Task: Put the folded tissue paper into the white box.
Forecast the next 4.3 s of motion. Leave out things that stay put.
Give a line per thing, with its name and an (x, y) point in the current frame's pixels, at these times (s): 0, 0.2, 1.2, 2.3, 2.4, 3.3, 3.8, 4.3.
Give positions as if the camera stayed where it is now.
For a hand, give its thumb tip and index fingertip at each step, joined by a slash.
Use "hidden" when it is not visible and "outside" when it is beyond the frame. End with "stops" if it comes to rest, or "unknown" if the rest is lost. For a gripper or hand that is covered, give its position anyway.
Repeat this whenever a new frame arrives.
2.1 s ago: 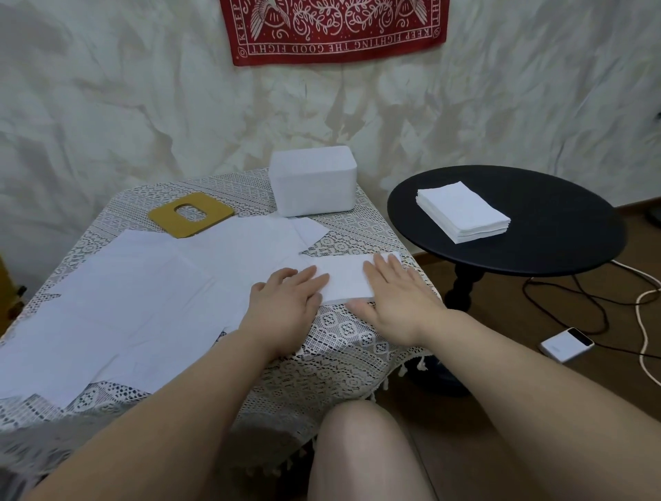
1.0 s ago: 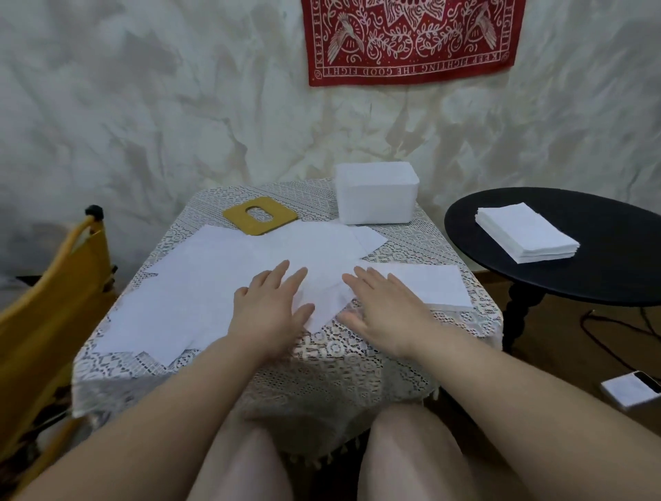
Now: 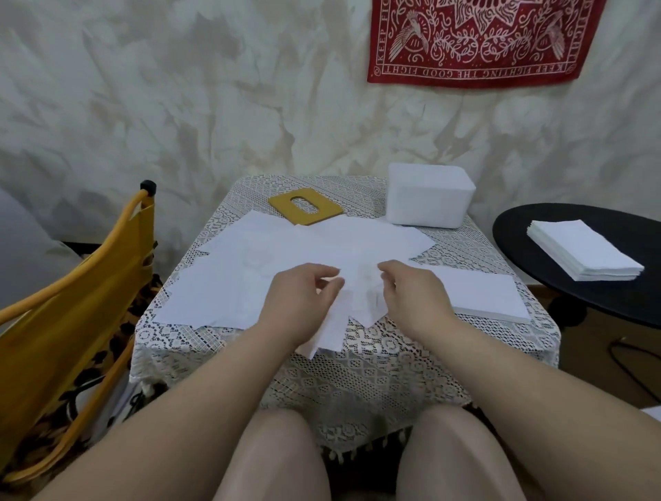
white tissue sheet: (346, 289) (311, 289) (311, 277) (486, 219) (483, 238) (468, 288) stops
left hand: (337, 275)/(335, 267) (268, 273)/(270, 257) (299, 249)/(303, 245) (441, 218)/(443, 217) (439, 250)/(443, 247) (440, 302)/(429, 288) (439, 300)/(424, 286) (438, 299)/(427, 293)
right hand: (386, 274)/(377, 259) (371, 286)/(370, 268) (324, 254)/(322, 256) (549, 220)/(541, 220) (540, 260)/(530, 266) (512, 318)/(514, 307) (512, 313)/(524, 300) (514, 312)/(522, 306)

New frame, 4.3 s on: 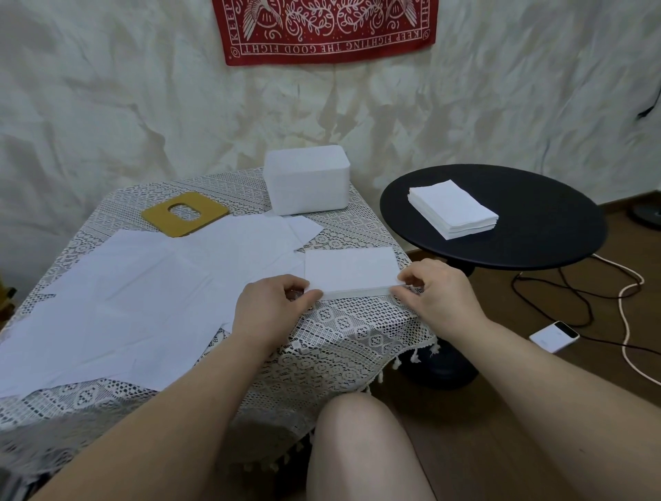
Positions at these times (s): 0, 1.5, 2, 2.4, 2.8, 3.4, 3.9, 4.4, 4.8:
white tissue sheet: hidden hidden (233, 281) (233, 281) (225, 284) (231, 247) (251, 266) (290, 262) (320, 251)
left hand: (317, 290)/(309, 285) (315, 287)/(317, 266) (198, 296)/(194, 274) (184, 291)/(185, 273) (184, 297)/(172, 261) (184, 228)/(189, 207) (203, 229)/(208, 216) (237, 225)/(241, 226) (261, 225)/(262, 227)
right hand: (391, 285)/(399, 277) (351, 297)/(366, 258) (246, 298)/(257, 261) (213, 284)/(234, 273) (230, 276)/(230, 279) (242, 206)/(260, 223) (235, 251)/(235, 256) (293, 243)/(294, 246) (361, 224)/(355, 227)

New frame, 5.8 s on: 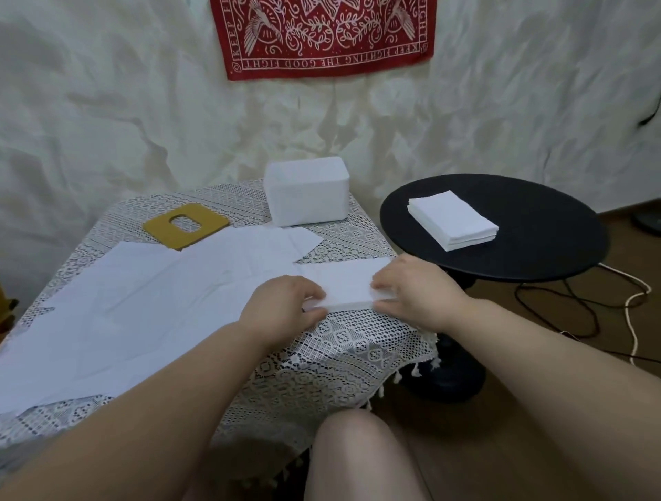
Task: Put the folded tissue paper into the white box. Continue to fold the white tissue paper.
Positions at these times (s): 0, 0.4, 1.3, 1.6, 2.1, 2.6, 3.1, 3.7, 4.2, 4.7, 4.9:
white plastic box: (307, 191) (307, 191) (307, 191) (307, 191) (307, 191) (307, 191) (307, 191) (307, 191) (305, 173) (311, 186) (313, 187)
stack of folded white tissues: (347, 286) (347, 284) (305, 274) (299, 265) (299, 270) (308, 266) (306, 274) (295, 236) (325, 209) (344, 212) (342, 217)
left hand: (328, 306)/(324, 286) (323, 300)/(321, 294) (305, 247)/(282, 252) (277, 254)/(271, 220) (271, 249)/(275, 225) (280, 242)/(285, 234) (283, 240)/(272, 226) (243, 211)/(246, 220) (256, 182)/(252, 166) (272, 209)/(275, 195) (274, 217)/(279, 210)
right hand: (370, 301)/(373, 287) (367, 291)/(375, 291) (311, 306)/(332, 306) (311, 239)/(331, 196) (314, 244)/(303, 226) (322, 245)/(307, 229) (320, 254)/(308, 237) (320, 225)/(324, 228) (357, 213)/(353, 205) (369, 216)/(363, 209) (368, 222)/(363, 215)

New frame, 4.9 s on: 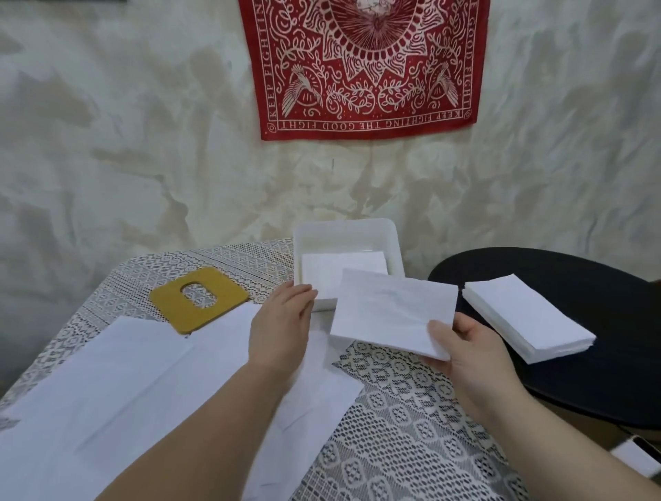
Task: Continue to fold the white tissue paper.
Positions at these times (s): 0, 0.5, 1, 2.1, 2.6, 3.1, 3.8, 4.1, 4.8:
stack of folded white tissues: (393, 313) (374, 263) (334, 262) (333, 271) (334, 272) (333, 272) (335, 273) (335, 272) (330, 273)
right hand: (429, 323)/(421, 314) (416, 270)/(408, 262) (378, 263)/(365, 261) (348, 296)/(339, 273) (353, 293)/(345, 274) (352, 290)/(347, 276) (353, 293)/(349, 276) (356, 281)/(354, 275) (325, 292)/(329, 240)

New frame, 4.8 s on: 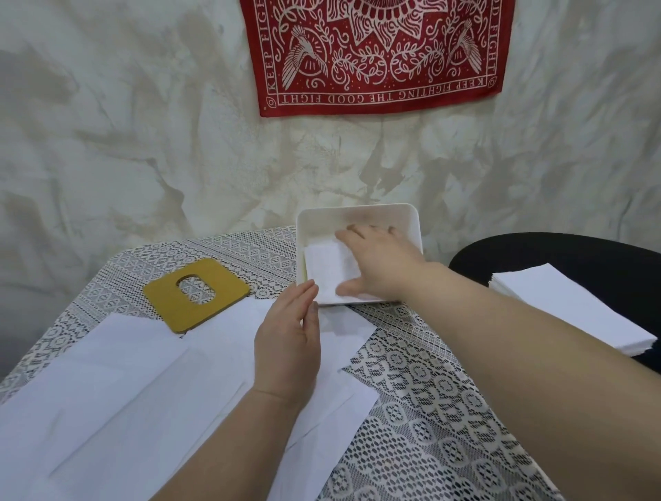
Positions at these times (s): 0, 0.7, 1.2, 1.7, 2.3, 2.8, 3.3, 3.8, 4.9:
white tissue sheet: hidden hidden hidden hidden (271, 408) (271, 408) (271, 408) (278, 393) (370, 427)
left hand: (310, 306)/(315, 287) (310, 305)/(314, 286) (314, 306)/(310, 276) (312, 308)/(315, 265) (314, 310)/(322, 286) (261, 475)/(241, 392) (235, 431)/(223, 382) (261, 379)/(261, 381) (324, 403)/(336, 395)
right hand: (334, 287)/(337, 227) (330, 265)/(352, 239) (328, 260)/(336, 233) (386, 282)/(351, 246) (342, 370)/(351, 384) (297, 472)/(304, 376) (281, 429)/(296, 376) (275, 379)/(283, 357) (411, 394)/(408, 405)

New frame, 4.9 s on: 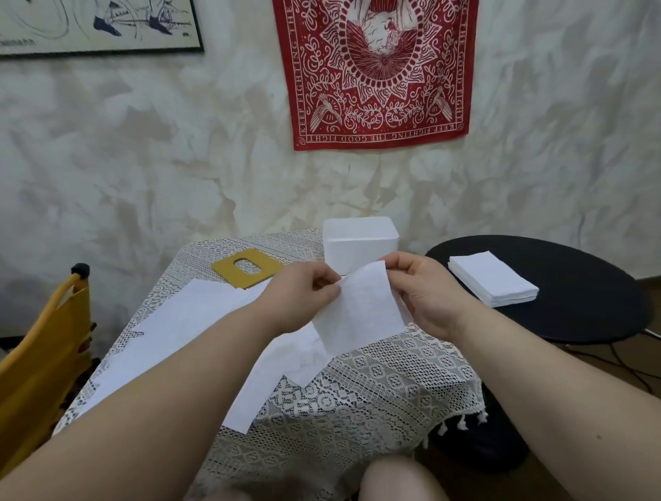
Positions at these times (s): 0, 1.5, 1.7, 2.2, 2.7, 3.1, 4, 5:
white tissue sheet: (359, 308) (392, 333) (403, 333) stops
white tissue sheet: hidden hidden (245, 326) (245, 326) (252, 333) (289, 321) (388, 280) (391, 331)
left hand: (338, 286)/(343, 283) (357, 347)/(359, 338) (305, 347)/(301, 319) (192, 342)/(173, 331) (207, 319)/(213, 316) (262, 298)/(268, 300) (349, 278)/(351, 278) (372, 351)/(365, 352)
right hand: (374, 276)/(371, 273) (414, 337)/(434, 351) (351, 341)/(354, 320) (260, 351)/(264, 325) (271, 333)/(271, 312) (303, 300)/(300, 272) (432, 261)/(427, 263) (440, 349)/(434, 344)

